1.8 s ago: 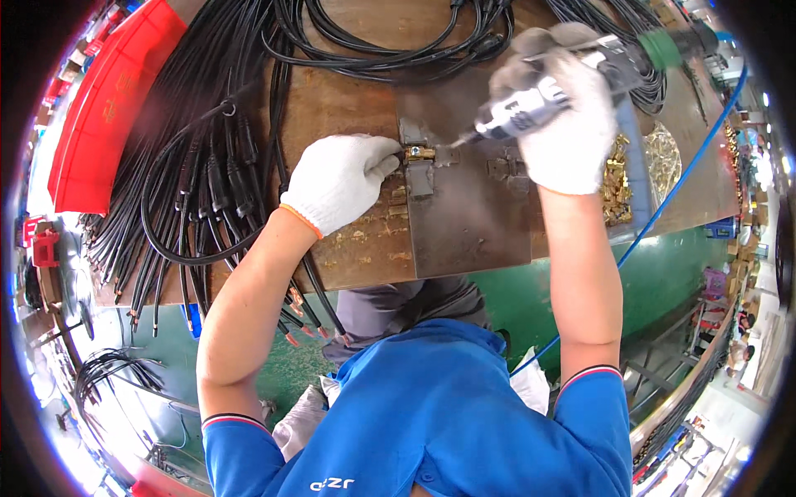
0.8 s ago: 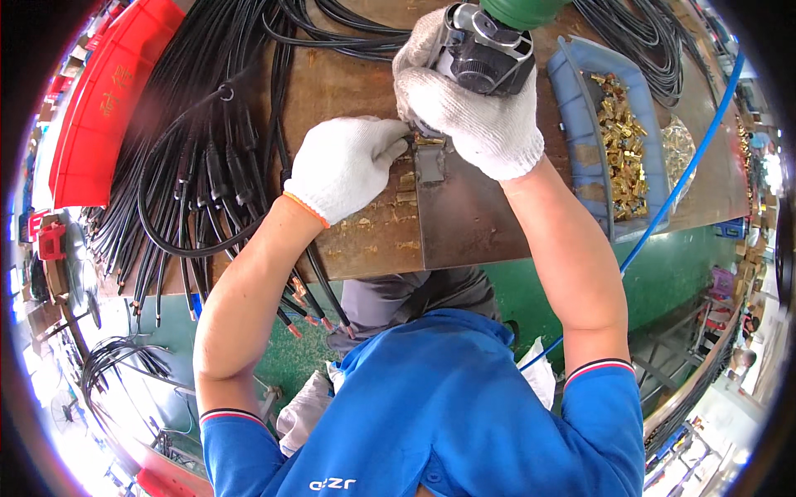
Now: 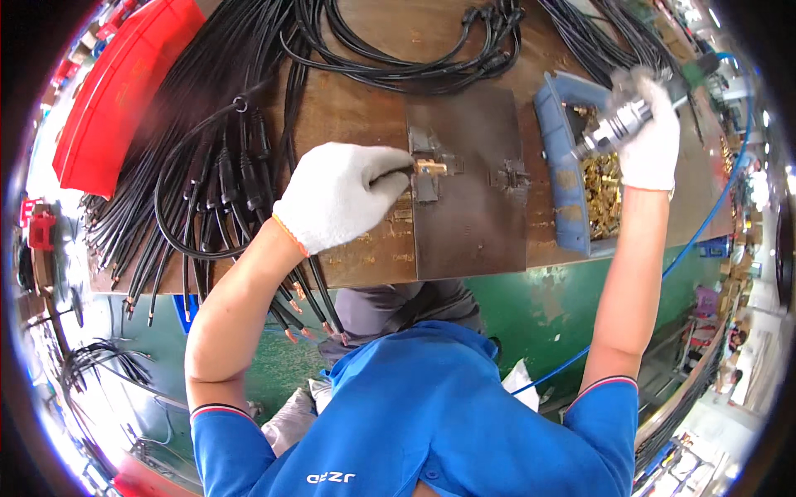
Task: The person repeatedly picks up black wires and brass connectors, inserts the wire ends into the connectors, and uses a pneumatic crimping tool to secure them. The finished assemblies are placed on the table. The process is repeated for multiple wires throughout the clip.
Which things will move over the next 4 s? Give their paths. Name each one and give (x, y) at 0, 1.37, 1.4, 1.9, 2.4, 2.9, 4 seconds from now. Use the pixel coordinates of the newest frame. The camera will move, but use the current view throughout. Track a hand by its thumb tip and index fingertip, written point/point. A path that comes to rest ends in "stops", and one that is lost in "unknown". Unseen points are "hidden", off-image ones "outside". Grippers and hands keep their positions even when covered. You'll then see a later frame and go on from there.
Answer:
pneumatic screwdriver with blue hose: (641, 109) (603, 161) stops
black cable with rubber sleeve: (170, 241) (353, 294) (353, 294) (416, 280) (452, 303) (383, 329) (384, 330)
brass connector: (430, 166) (584, 232) (588, 236) (612, 282) (576, 292) (471, 314) (443, 327)
left hand: (399, 179)/(403, 162) (312, 116)/(291, 96) (288, 110)/(263, 95) (312, 158)/(297, 146) (413, 309)/(423, 281) (373, 333)/(373, 293) (387, 336)/(376, 293)
right hand: (643, 73)/(634, 76) (596, 221)/(567, 215) (604, 226)/(573, 220) (626, 279)/(611, 269) (591, 291)/(570, 276) (464, 329)/(454, 302) (454, 337)/(450, 315)

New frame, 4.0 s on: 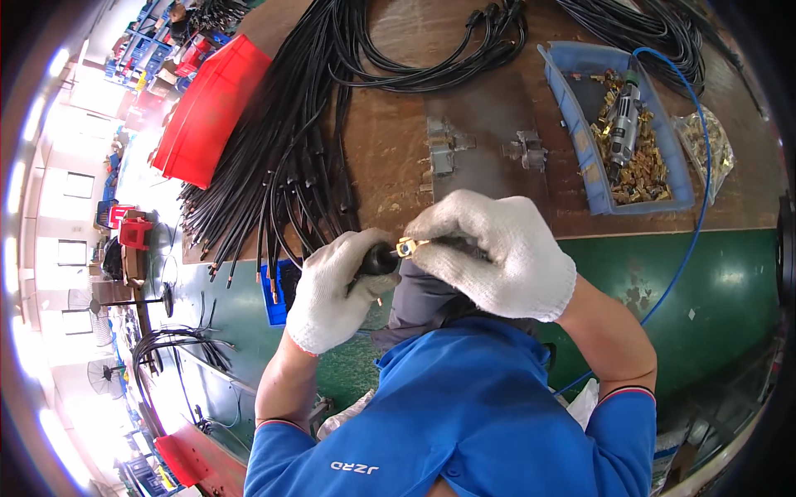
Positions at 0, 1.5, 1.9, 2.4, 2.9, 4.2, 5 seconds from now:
black cable with rubber sleeve: (376, 260) (381, 239) (374, 246) (355, 241) (371, 257) (341, 60) (359, 76)
brass connector: (409, 246) (431, 219) (415, 233) (401, 226) (397, 251) hidden hidden
left hand: (395, 282)/(385, 241) (405, 265)/(400, 212) (409, 267)/(399, 226) (390, 265)/(375, 225) (398, 284)/(391, 242) (434, 42)/(446, 76) (451, 81)/(458, 84)
right hand: (419, 257)/(418, 237) (440, 223)/(437, 212) (425, 239)/(422, 225) (413, 228)/(417, 212) (416, 259)/(412, 245) (459, 47)/(439, 57) (429, 70)/(420, 74)

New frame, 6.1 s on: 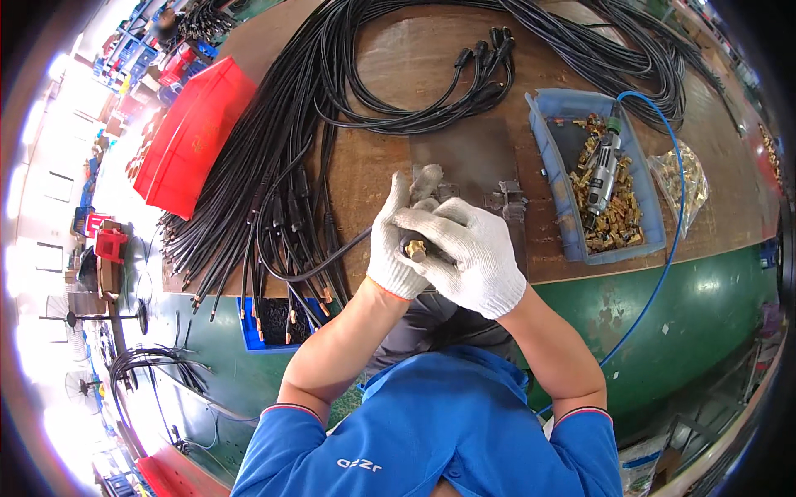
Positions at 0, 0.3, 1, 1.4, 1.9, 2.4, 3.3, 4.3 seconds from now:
black cable with rubber sleeve: (342, 252) (370, 173) (385, 160) stops
black cable with rubber sleeve: (328, 224) (328, 224) (328, 224) (330, 244) (338, 229) (358, 245) (353, 231) (343, 236)
brass connector: (415, 248) (478, 56) hidden hidden hidden hidden hidden hidden
left hand: (392, 175)/(431, 173) (397, 177)/(450, 177) (255, 244)/(264, 233) (282, 266)/(281, 258) (375, 257)/(376, 211) (373, 260)/(376, 242) (402, 259)/(410, 243) (407, 243)/(430, 213)
right hand: (415, 258)/(398, 216) (455, 83)/(462, 89) (375, 192)/(368, 179) (345, 291)/(355, 279) (390, 258)/(399, 252) (434, 259)/(445, 251) (578, 177)/(576, 168) (484, 201)/(472, 191)

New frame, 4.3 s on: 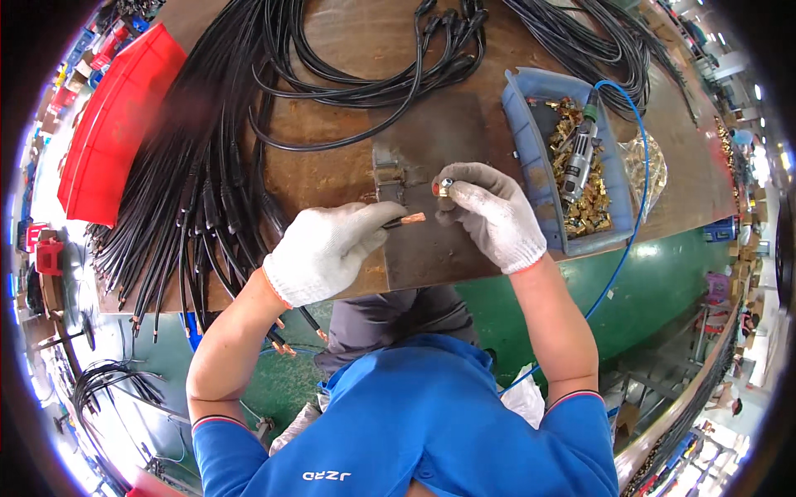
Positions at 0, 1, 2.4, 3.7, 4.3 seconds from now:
pneumatic screwdriver with blue hose: (580, 155) (580, 155) (580, 155) (635, 134) (443, 96)
black cable with rubber sleeve: (298, 239) (289, 224) (266, 217) (263, 211) (260, 211)
brass connector: (444, 188) (436, 192) (387, 174) (401, 172) (401, 173)
left hand: (371, 237)/(397, 201) (380, 226)/(412, 183) (368, 186)/(374, 174) stops
right hand: (460, 187)/(445, 175) (453, 192)/(438, 179) (398, 171)/(400, 160) (676, 109)/(649, 91) (425, 87)/(431, 57)

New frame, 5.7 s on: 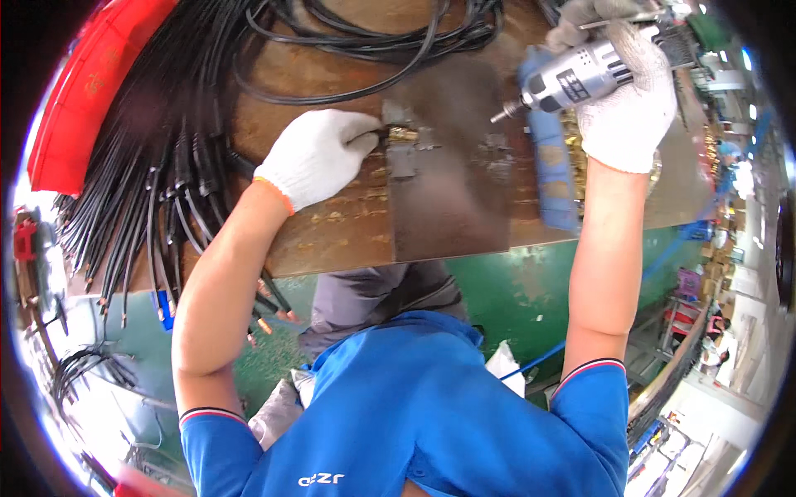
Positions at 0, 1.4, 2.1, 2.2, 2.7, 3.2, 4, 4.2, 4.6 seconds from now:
pneumatic screwdriver with blue hose: (603, 65) (592, 134) stops
black cable with rubber sleeve: (249, 168) (287, 160) (321, 141) (328, 152) (331, 183) (338, 188) (360, 190) (363, 190) (381, 171)
brass connector: (403, 134) (438, 132) (471, 104) (453, 148) (440, 206) (433, 204) (428, 192) (424, 192) (428, 170)
left hand: (369, 140)/(371, 126) (375, 153)/(387, 125) (315, 164)/(318, 119) (333, 183)/(340, 129) (344, 215)/(346, 154) (358, 219)/(353, 163) (385, 226)/(384, 170) (384, 223)/(387, 169) (374, 195)/(410, 127)
right hand: (623, 25)/(601, 1) (450, 115)/(431, 118) (487, 94)/(466, 91) (459, 155)/(451, 138) (436, 238)/(446, 198) (439, 237)/(442, 199) (442, 202)/(437, 184) (437, 206)/(433, 183) (434, 173)/(429, 154)

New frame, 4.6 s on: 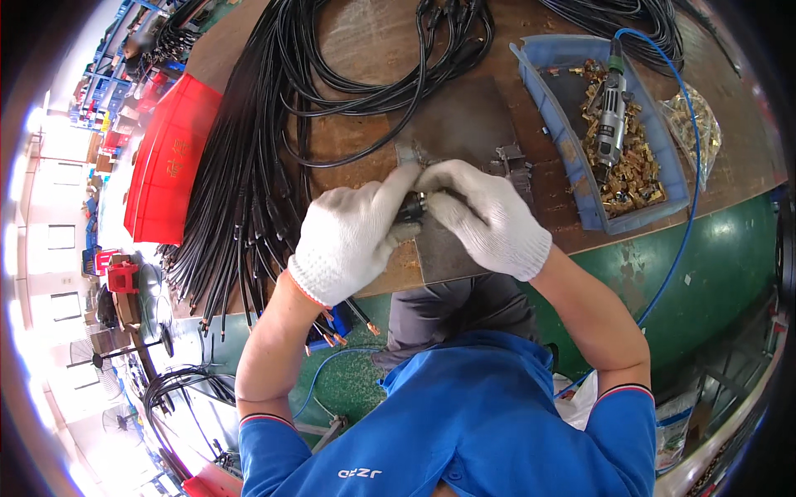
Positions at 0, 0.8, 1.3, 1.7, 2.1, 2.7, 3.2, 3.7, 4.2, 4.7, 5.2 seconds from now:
black cable with rubber sleeve: (404, 207) (336, 95) (347, 91) (350, 107) (378, 151) (381, 177) (350, 153) stops
black cable with rubber sleeve: (356, 311) (356, 311) (356, 311) (356, 311) (356, 311) (356, 311) (356, 311) (350, 252) (363, 227) (335, 223) (341, 213)
brass connector: (423, 201) (393, 105) (412, 127) (427, 145) (443, 166) (440, 188) hidden hidden hidden hidden hidden
left hand: (397, 230)/(408, 167) (308, 44)/(351, 54) (397, 80)/(406, 84) (404, 79)/(420, 79) (318, 111)/(386, 118) (365, 133)/(433, 137) (268, 231)/(277, 222) (327, 236)/(324, 208) (346, 236)/(350, 211) (389, 237)/(394, 220) (389, 211)/(408, 187)
right hand: (425, 203)/(424, 187) (401, 61)/(394, 76) (381, 62)/(377, 87) (387, 76)/(384, 90) (406, 170)/(413, 119) (412, 199)/(417, 156) (337, 225)/(349, 220) (337, 259)/(355, 248) (415, 247)/(423, 232) (433, 231)/(444, 222) (644, 153)/(643, 137)

